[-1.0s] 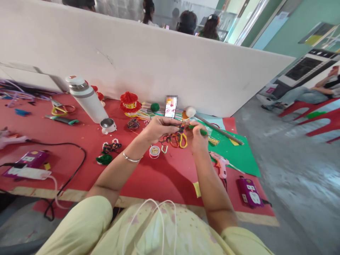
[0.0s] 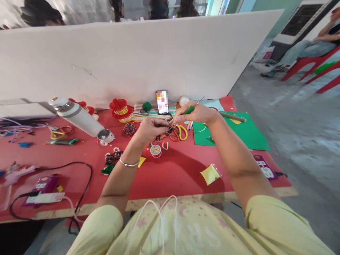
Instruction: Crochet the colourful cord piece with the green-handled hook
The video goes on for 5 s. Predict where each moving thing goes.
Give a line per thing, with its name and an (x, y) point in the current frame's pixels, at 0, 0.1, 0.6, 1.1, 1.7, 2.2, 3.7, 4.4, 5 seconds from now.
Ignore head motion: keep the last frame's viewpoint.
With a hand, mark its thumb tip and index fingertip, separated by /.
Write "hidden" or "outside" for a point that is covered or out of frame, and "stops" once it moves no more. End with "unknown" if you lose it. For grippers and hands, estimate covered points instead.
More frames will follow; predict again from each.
green-handled crochet hook: (188, 111) (188, 111) (187, 107) (171, 82) (174, 86) (176, 87) (190, 105) (194, 118) (196, 123)
colourful cord piece: (172, 128) (171, 128) (173, 126) (167, 110) (171, 111) (172, 112) (171, 115) (173, 121) (174, 125)
left hand: (169, 129)/(171, 127) (168, 129)/(171, 125) (171, 129)/(171, 128) (166, 105)/(166, 108) (169, 104)/(168, 109) (170, 105)/(169, 110) (171, 118)/(172, 111) (174, 124)/(177, 116) (174, 125)/(176, 117)
right hand: (175, 120)/(174, 121) (175, 120)/(174, 120) (172, 113)/(172, 118) (169, 109)/(166, 109) (174, 108)/(171, 110) (174, 108)/(172, 111) (176, 106)/(176, 111) (177, 117)/(176, 116) (179, 120)/(178, 120)

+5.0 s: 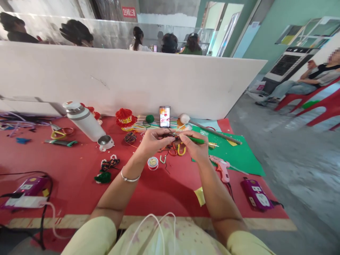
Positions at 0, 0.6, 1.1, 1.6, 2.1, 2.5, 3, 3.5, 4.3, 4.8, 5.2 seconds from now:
green-handled crochet hook: (195, 140) (194, 130) (190, 147) (195, 133) (189, 142) (196, 140) (187, 148) (188, 145) (190, 145) (195, 147) (198, 146)
left hand: (176, 139)/(178, 132) (173, 140)/(176, 139) (173, 134)/(173, 131) (171, 138)/(175, 135) (171, 136)/(172, 133) (171, 141)/(174, 139) (174, 134)/(175, 132) (175, 137)/(176, 131) (172, 136)/(171, 133) (171, 142)/(170, 140) (171, 145)/(174, 142)
right hand: (180, 135)/(179, 135) (180, 135)/(178, 136) (178, 140)/(174, 136) (179, 131)/(177, 135) (176, 143)/(172, 139) (181, 142)/(177, 142) (174, 145)/(172, 139) (176, 143)/(174, 138) (178, 144)/(174, 137) (180, 149)/(175, 144) (184, 149)/(179, 147)

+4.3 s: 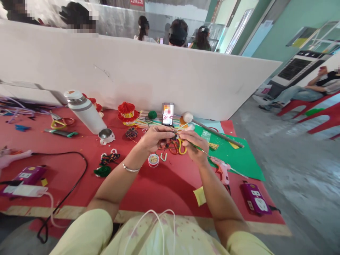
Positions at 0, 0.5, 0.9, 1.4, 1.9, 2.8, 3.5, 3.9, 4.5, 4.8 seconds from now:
green-handled crochet hook: (195, 146) (200, 149) (204, 148) (206, 144) (206, 141) (192, 147) (191, 147) (203, 146) (194, 144) (191, 149)
left hand: (176, 135)/(176, 132) (175, 141)/(174, 139) (175, 144)/(178, 141) (176, 142)/(182, 127) (175, 144)/(183, 129) (182, 139)/(183, 124) (181, 135)/(181, 124) (174, 138)/(178, 127) (182, 138)/(182, 124) (182, 136)/(179, 124)
right hand: (182, 144)/(179, 137) (184, 149)/(180, 144) (188, 150)/(184, 147) (189, 143)/(185, 141) (190, 138)/(186, 139) (181, 142)/(179, 136) (181, 140)/(181, 135) (186, 145)/(185, 138) (184, 138)/(182, 134) (182, 137)/(182, 132)

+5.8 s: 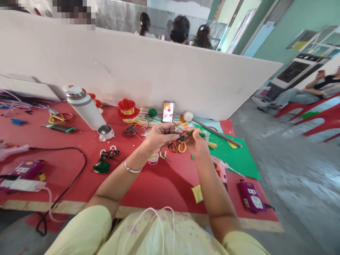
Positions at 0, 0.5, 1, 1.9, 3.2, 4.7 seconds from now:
green-handled crochet hook: (198, 134) (204, 127) (194, 147) (197, 139) (200, 143) (195, 139)
colourful cord piece: (181, 137) (179, 136) (173, 131) (180, 136) (175, 137) (179, 135)
left hand: (181, 137)/(181, 123) (180, 136)/(182, 127) (178, 133)/(177, 123) (181, 137)/(183, 129) (174, 136)/(177, 132) (180, 133)/(179, 124)
right hand: (194, 129)/(189, 130) (193, 129)/(189, 130) (178, 140)/(175, 136) (187, 135)/(183, 133) (189, 145)/(185, 139) (187, 132)/(183, 131)

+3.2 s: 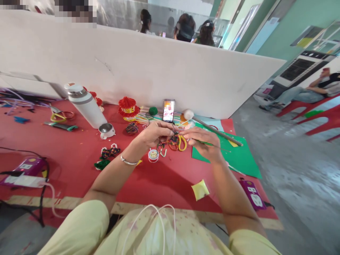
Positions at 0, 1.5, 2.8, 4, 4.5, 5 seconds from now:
green-handled crochet hook: (200, 141) (195, 137) (203, 140) (197, 138) (201, 133) (200, 132)
colourful cord piece: (175, 135) (179, 134) (175, 139) (183, 133) (179, 135) (179, 136)
left hand: (174, 134)/(177, 130) (181, 131)/(180, 123) (178, 136)/(182, 129) (184, 134)/(183, 128) (180, 133)/(181, 128) (180, 134)/(182, 128)
right hand: (189, 143)/(185, 137) (188, 130)/(184, 130) (193, 141)/(189, 136) (188, 134)/(184, 129) (194, 129)/(188, 130) (193, 129)/(187, 131)

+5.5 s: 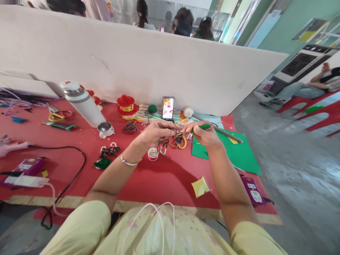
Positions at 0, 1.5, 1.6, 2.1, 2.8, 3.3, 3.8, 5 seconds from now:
green-handled crochet hook: (203, 127) (190, 151) (193, 147) (199, 141) (188, 140) (193, 136) (197, 132) (193, 137)
colourful cord piece: (178, 135) (175, 132) (173, 134) (175, 134) (174, 128) (178, 129) stops
left hand: (177, 134)/(180, 129) (179, 131)/(180, 125) (178, 133)/(180, 127) (176, 134)/(178, 131) (177, 128)/(176, 117) (178, 127)/(177, 117) (177, 128)/(176, 117) (179, 125)/(177, 118)
right hand: (194, 128)/(188, 132) (176, 139)/(175, 136) (177, 141)/(177, 135) (184, 138)/(179, 137) (176, 134)/(176, 128) (183, 131)/(181, 127) (189, 128)/(183, 126) (183, 131)/(182, 125)

